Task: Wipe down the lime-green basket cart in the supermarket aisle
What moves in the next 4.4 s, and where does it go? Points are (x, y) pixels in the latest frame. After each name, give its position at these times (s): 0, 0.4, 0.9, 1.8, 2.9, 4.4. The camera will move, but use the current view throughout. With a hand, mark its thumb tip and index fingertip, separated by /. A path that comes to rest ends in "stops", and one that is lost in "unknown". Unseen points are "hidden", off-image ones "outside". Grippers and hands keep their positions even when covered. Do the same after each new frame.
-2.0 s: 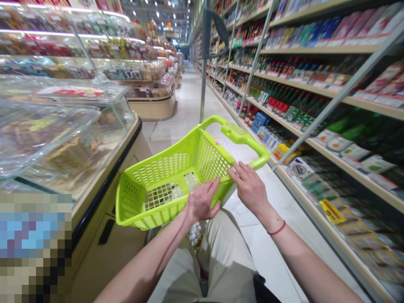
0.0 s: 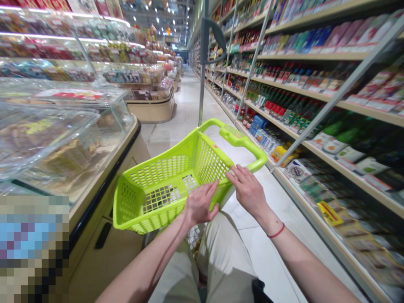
small white wipe: (232, 172) (249, 166) (247, 167) (253, 164) (243, 171) (247, 170)
left hand: (216, 204)/(219, 181) (215, 203)/(219, 181) (223, 205)/(225, 181) stops
right hand: (238, 181)/(226, 173) (253, 170)/(242, 165) (250, 174)/(241, 167) (257, 174)/(247, 163) (248, 183)/(236, 170) (255, 179)/(240, 170)

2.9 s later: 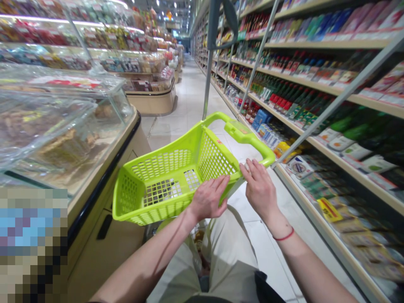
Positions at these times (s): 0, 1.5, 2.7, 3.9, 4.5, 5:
small white wipe: (246, 167) (250, 165) (242, 170) (264, 157) (235, 173) (261, 158)
right hand: (251, 178)/(240, 165) (258, 175)/(244, 166) (249, 182)/(236, 168) (270, 167)/(256, 157) (243, 184)/(230, 172) (269, 169)/(253, 159)

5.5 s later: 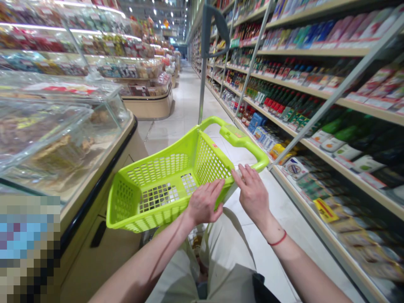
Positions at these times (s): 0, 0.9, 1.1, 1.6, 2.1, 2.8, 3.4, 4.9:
small white wipe: (239, 172) (245, 168) (234, 173) (247, 165) (242, 169) (258, 161) (242, 169) (235, 174)
right hand: (245, 184)/(232, 172) (251, 180)/(239, 165) (240, 187)/(227, 173) (254, 176)/(241, 164) (250, 180)/(236, 167) (264, 171)/(251, 158) (252, 178)/(238, 169) (243, 185)/(228, 175)

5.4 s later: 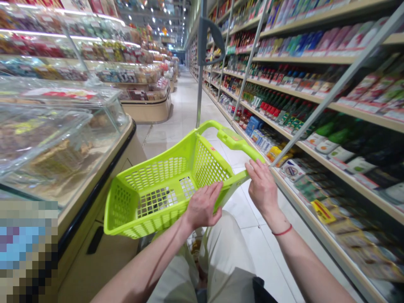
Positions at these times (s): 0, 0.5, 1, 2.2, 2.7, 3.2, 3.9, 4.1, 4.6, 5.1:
small white wipe: (251, 166) (247, 168) (231, 176) (236, 172) (256, 160) (229, 176) (240, 171) (230, 176) (252, 164) (252, 166)
right hand: (256, 177)/(244, 165) (255, 179)/(240, 168) (238, 190)/(224, 177) (244, 186)/(229, 172) (264, 171)/(250, 159) (237, 189)/(223, 178) (247, 181)/(234, 170) (238, 188)/(223, 177) (260, 173)/(246, 164) (260, 174)/(245, 167)

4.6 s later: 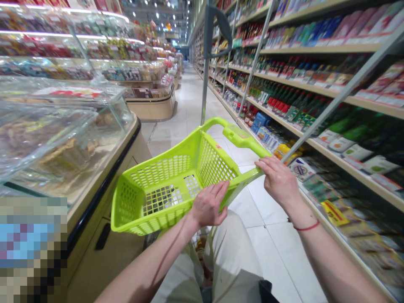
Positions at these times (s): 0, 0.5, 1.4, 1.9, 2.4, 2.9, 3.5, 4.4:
small white wipe: (261, 163) (260, 165) (260, 164) (240, 172) (240, 172) (261, 163) (235, 175) (249, 169)
right hand: (270, 172)/(254, 163) (269, 174)/(253, 166) (270, 176)/(253, 162) (249, 184)/(233, 175) (245, 185)/(232, 172) (272, 175)/(255, 164) (243, 187)/(228, 176) (260, 179)/(243, 170)

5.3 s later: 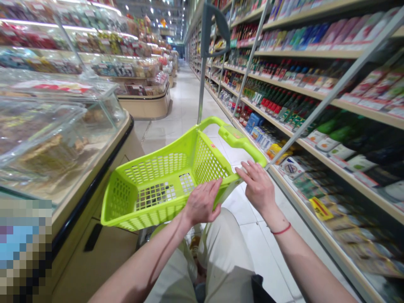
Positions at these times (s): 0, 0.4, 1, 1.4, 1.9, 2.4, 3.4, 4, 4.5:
small white wipe: (242, 168) (247, 165) (232, 173) (252, 162) (232, 174) (255, 162) (252, 164) (253, 161) (229, 175)
right hand: (251, 178)/(235, 169) (252, 177)/(240, 164) (240, 185)/(225, 174) (259, 175)/(247, 160) (240, 185)/(224, 176) (262, 175)/(248, 161) (257, 176)/(245, 162) (262, 175)/(246, 162) (236, 186)/(222, 175)

